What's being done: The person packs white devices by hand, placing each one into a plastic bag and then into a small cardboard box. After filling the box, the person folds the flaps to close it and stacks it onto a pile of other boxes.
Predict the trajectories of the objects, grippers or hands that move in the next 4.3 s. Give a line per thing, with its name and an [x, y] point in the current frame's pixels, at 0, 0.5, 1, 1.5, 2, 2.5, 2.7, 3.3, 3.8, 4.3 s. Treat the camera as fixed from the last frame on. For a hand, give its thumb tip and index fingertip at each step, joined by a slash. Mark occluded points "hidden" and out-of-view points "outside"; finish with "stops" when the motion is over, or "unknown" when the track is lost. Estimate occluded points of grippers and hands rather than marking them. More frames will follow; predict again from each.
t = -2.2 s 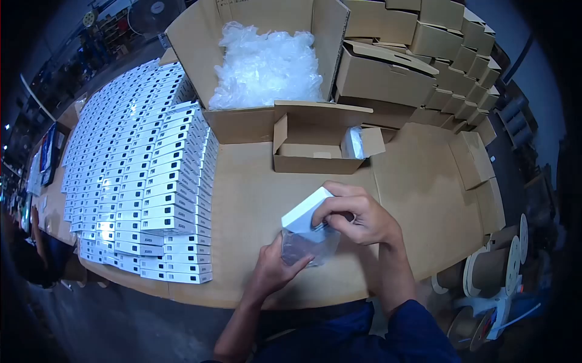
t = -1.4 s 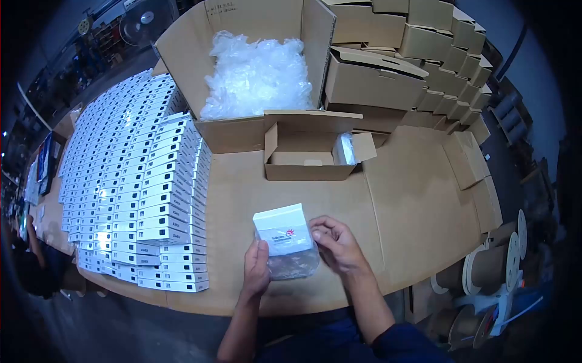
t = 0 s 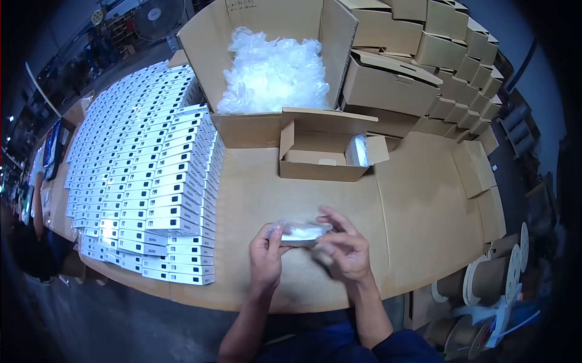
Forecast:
white rectangular device: [301, 235] [305, 243] [303, 236] [357, 139] [353, 147] stops
clear plastic bag: [299, 233] [301, 240] [301, 236] [357, 138] [353, 146] stops
white rectangular device: [171, 224] [171, 224] [171, 224] [171, 224] [171, 224] [171, 224] [171, 224] [175, 228] [189, 242] [288, 170]
left hand: [275, 227]/[287, 228] [276, 229]/[285, 222] [301, 242]/[304, 231] [293, 185]/[291, 163] [287, 181]/[291, 162] [295, 200]/[297, 174] [281, 243]/[281, 226] [166, 251]/[154, 231] [177, 268]/[173, 255] [280, 208]/[277, 183]
right hand: [322, 245]/[319, 234] [313, 251]/[312, 236] [326, 247]/[322, 233] [364, 156]/[369, 149] [355, 154]/[360, 154] [347, 173]/[358, 155] [322, 186]/[333, 157] [210, 232]/[180, 212] [216, 229]/[191, 198] [296, 164]/[283, 160]

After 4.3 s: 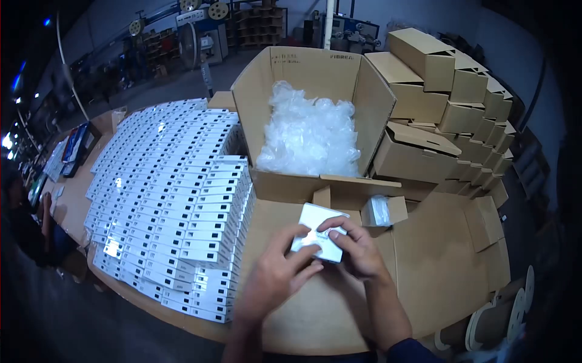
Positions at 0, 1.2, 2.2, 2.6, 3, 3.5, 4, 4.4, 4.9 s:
white rectangular device: [320, 232] [346, 94] [371, 258] [356, 275] [357, 280] [358, 281] [386, 264] [338, 275] [323, 268]
clear plastic bag: hidden [312, 87] [331, 266] [324, 277] [329, 275] [330, 272] [333, 286] [334, 293] [325, 289]
left hand: [315, 268]/[317, 249] [293, 78]/[289, 78] [293, 235]/[292, 233] [318, 258]/[307, 266] [308, 252]/[288, 245] [318, 280]/[315, 271] [329, 299]/[324, 290] [331, 301]/[325, 285] [309, 280]/[317, 274]
right hand: [332, 231]/[321, 226] [332, 92]/[331, 101] [360, 274]/[362, 273] [340, 293]/[347, 289] [349, 288]/[346, 289] [352, 288]/[347, 288] [396, 282]/[420, 256] [363, 285]/[351, 285] [347, 275]/[335, 259]

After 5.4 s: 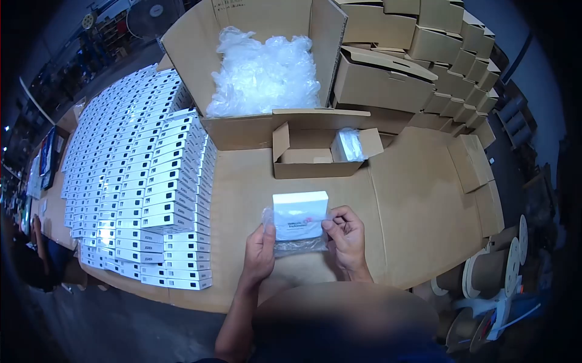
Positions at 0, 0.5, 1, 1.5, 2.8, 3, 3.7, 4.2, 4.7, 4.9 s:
white rectangular device: [300, 216] [300, 234] [302, 230] [303, 233] [341, 138] [336, 141] [336, 145] stops
clear plastic bag: [297, 231] [299, 230] [297, 226] [299, 230] [338, 135] [335, 138] [336, 143] stops
white rectangular device: [166, 223] [166, 223] [166, 223] [166, 223] [166, 223] [166, 223] [166, 223] [166, 223] [167, 230] [175, 239]
left hand: [269, 226]/[281, 216] [268, 226]/[279, 203] [276, 220]/[286, 219] [272, 220]/[282, 214] [281, 198]/[281, 161] [281, 197]/[283, 162] [276, 194]/[280, 161] [204, 262]/[182, 240] [171, 251]/[163, 232] [171, 258]/[167, 244]
right hand: [323, 223]/[326, 219] [325, 225]/[330, 225] [327, 225]/[336, 207] [316, 241]/[313, 224] [355, 160]/[361, 157] [346, 159]/[349, 153] [341, 164]/[344, 153] [241, 232]/[219, 208] [203, 222]/[171, 207] [205, 224]/[172, 203]

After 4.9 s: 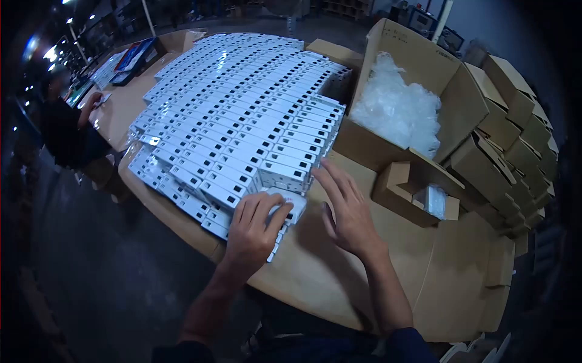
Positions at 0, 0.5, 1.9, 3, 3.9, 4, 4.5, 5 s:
white rectangular device: [283, 205] [389, 205] [439, 106] [384, 250] [399, 249] [398, 250] [396, 259] [404, 257]
clear plastic bag: hidden hidden [428, 94] [375, 252] [389, 243] [389, 246] [377, 257] [378, 246]
left hand: [277, 221]/[287, 207] [379, 233]/[396, 221] [422, 111]/[421, 93] [359, 234]/[369, 235] [389, 245]/[394, 230] [390, 249]/[392, 239] [383, 231]/[374, 232] [382, 264]/[372, 225]
right hand: [328, 207]/[317, 174] [408, 212]/[400, 190] [437, 104]/[433, 104] [383, 263]/[381, 251] [387, 259]/[392, 256] [384, 262]/[390, 257] [386, 268]/[390, 264] [391, 267]/[396, 262]

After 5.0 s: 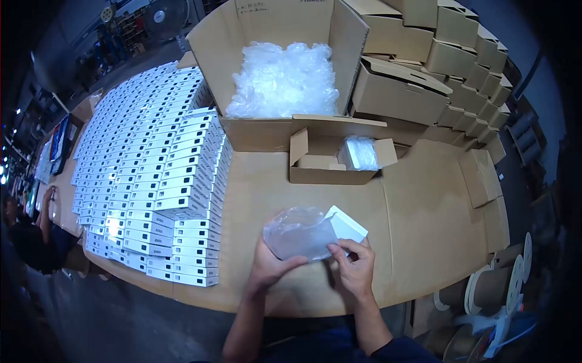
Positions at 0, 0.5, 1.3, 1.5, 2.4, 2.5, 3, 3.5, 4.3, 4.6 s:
white rectangular device: [344, 230] [370, 207] [305, 224] [296, 223] [306, 240] [309, 240] [308, 238] [314, 244] [319, 222] [359, 151]
clear plastic bag: [298, 235] [315, 246] [305, 245] [299, 239] [305, 236] [308, 235] [303, 234] [310, 242] [315, 221] [356, 150]
left hand: [303, 255]/[281, 216] [316, 258]/[307, 241] [288, 240]/[296, 225] [278, 235]/[288, 222] [273, 232]/[292, 217] [283, 235]/[295, 219] [285, 228]/[295, 231] [283, 230]/[287, 217] [311, 240]/[307, 207] [329, 197]/[326, 169]
right hand: [327, 249]/[332, 241] [373, 226]/[375, 216] [325, 222]/[307, 209] [327, 232]/[332, 205] [329, 230]/[335, 231] [334, 228]/[339, 231] [324, 250]/[321, 236] [323, 252]/[323, 235] [340, 236]/[344, 227] [373, 171]/[380, 168]

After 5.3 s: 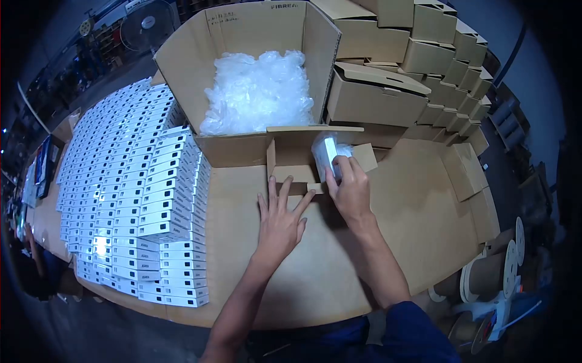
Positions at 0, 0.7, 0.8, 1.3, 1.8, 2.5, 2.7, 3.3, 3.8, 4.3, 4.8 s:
white rectangular device: [162, 230] [162, 230] [162, 230] [162, 230] [166, 243] [268, 172] [304, 88] [289, 54] [285, 48] [278, 62] [288, 239]
clear plastic bag: hidden hidden hidden hidden hidden hidden hidden [250, 64] [231, 42] [246, 55] [271, 232]
left hand: [303, 219]/[312, 192] [304, 227]/[307, 197] [296, 243]/[296, 216] [176, 268]/[161, 247] [168, 261]/[161, 244] [240, 209]/[235, 195] [268, 115]/[264, 108] [243, 67]/[242, 66] [217, 18]/[217, 21] [230, 39]/[230, 51] [234, 223]/[238, 222]
right hand: [329, 168]/[336, 163] [328, 177]/[329, 165] [333, 176]/[334, 158] [212, 235]/[184, 216] [195, 231]/[165, 216] [275, 182]/[262, 180] [310, 99]/[290, 92] [274, 78]/[277, 54] [256, 68]/[274, 46] [260, 62]/[266, 64] [283, 261]/[281, 249]

